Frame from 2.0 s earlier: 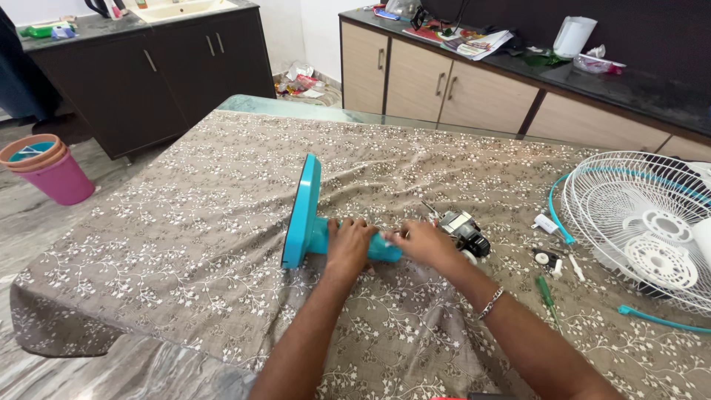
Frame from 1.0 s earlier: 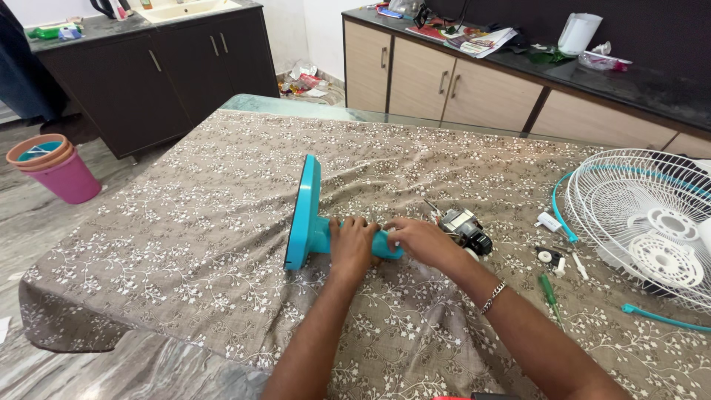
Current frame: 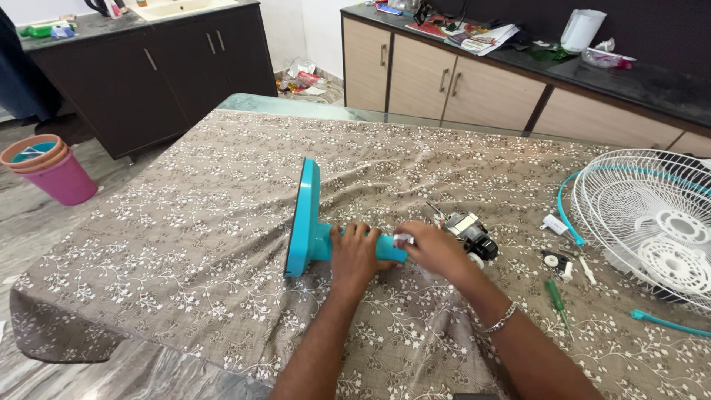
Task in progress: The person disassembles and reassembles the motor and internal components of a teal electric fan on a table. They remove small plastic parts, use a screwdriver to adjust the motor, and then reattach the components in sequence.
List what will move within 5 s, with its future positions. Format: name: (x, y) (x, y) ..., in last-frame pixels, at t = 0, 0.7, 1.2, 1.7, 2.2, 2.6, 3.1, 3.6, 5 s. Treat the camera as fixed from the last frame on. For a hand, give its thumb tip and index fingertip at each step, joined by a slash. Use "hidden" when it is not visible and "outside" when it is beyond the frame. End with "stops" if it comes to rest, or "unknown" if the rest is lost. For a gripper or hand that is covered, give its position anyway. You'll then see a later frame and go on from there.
white plastic locking bolt: (402, 239) (572, 269) (599, 288) stops
left hand: (397, 271)/(374, 232) (390, 227)/(404, 220) (414, 222)/(425, 217) (445, 223)/(447, 220) (466, 255)/(480, 239) (463, 254)/(486, 222) (468, 251)/(472, 217) (476, 250)/(481, 239) (474, 244)/(472, 236)
right hand: (400, 245)/(398, 236) (561, 271)/(570, 263) (584, 291)/(601, 279) (513, 276)/(519, 267) (484, 270)/(485, 266) (499, 261)/(503, 255) (488, 243)/(487, 246) (494, 241)/(492, 236) (489, 244)/(489, 241)

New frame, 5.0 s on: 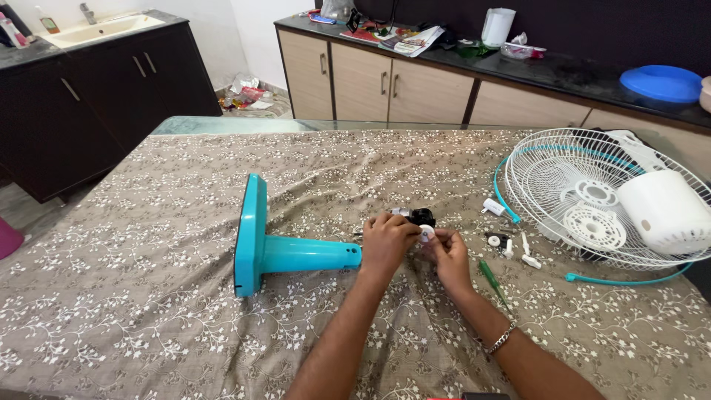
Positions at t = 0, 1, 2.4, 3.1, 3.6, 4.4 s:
left hand: (417, 238)/(414, 231) (418, 245)/(427, 203) (412, 237)/(416, 204) stops
right hand: (433, 236)/(433, 233) (434, 235)/(432, 230) (515, 253)/(508, 247) (518, 246)/(508, 237) (511, 249)/(509, 244) (497, 237)/(501, 231)

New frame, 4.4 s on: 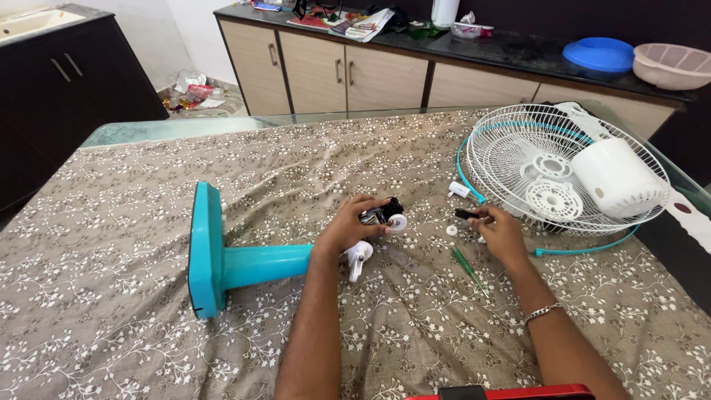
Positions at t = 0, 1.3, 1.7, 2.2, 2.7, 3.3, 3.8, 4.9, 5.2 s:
left hand: (388, 237)/(388, 201) (387, 235)/(386, 200) (387, 236)/(386, 200) (387, 236)/(387, 201) (390, 235)/(392, 210) (383, 226)/(384, 215) (384, 231)/(387, 219) (384, 236)/(386, 222) (386, 239)/(388, 227)
right hand: (469, 222)/(472, 215) (464, 239)/(467, 235) (460, 240)/(466, 237) (461, 234)/(464, 232) (406, 218)/(405, 214) (404, 228)/(399, 222) (400, 224)/(396, 220) (399, 224)/(404, 213) (399, 229)/(407, 220)

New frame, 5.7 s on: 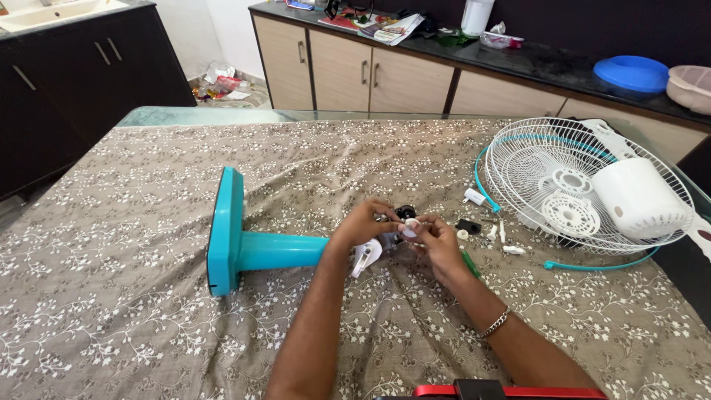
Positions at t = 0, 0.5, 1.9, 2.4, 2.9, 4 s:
left hand: (402, 231)/(397, 221) (403, 226)/(400, 216) (405, 224)/(410, 214) (403, 230)/(406, 218) (400, 235)/(401, 227) (404, 235)/(395, 220)

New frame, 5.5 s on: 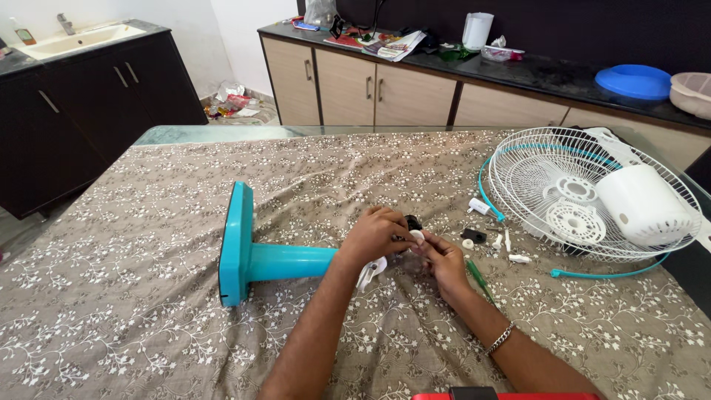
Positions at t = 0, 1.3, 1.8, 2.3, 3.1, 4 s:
left hand: (408, 248)/(412, 241) (405, 250)/(402, 240) (406, 250)/(402, 241) (405, 255)/(404, 247) (414, 266)/(412, 251) (416, 245)/(413, 236)

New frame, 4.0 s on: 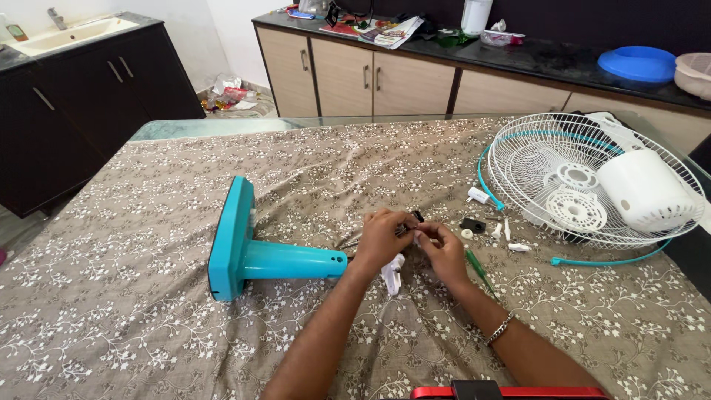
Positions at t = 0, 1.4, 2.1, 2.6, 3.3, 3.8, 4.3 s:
right hand: (420, 234)/(419, 228) (460, 230)/(463, 232) (489, 232)/(498, 226) (497, 229)/(500, 226) (509, 247)/(509, 238) (516, 250)/(514, 244) (515, 248)/(518, 249)

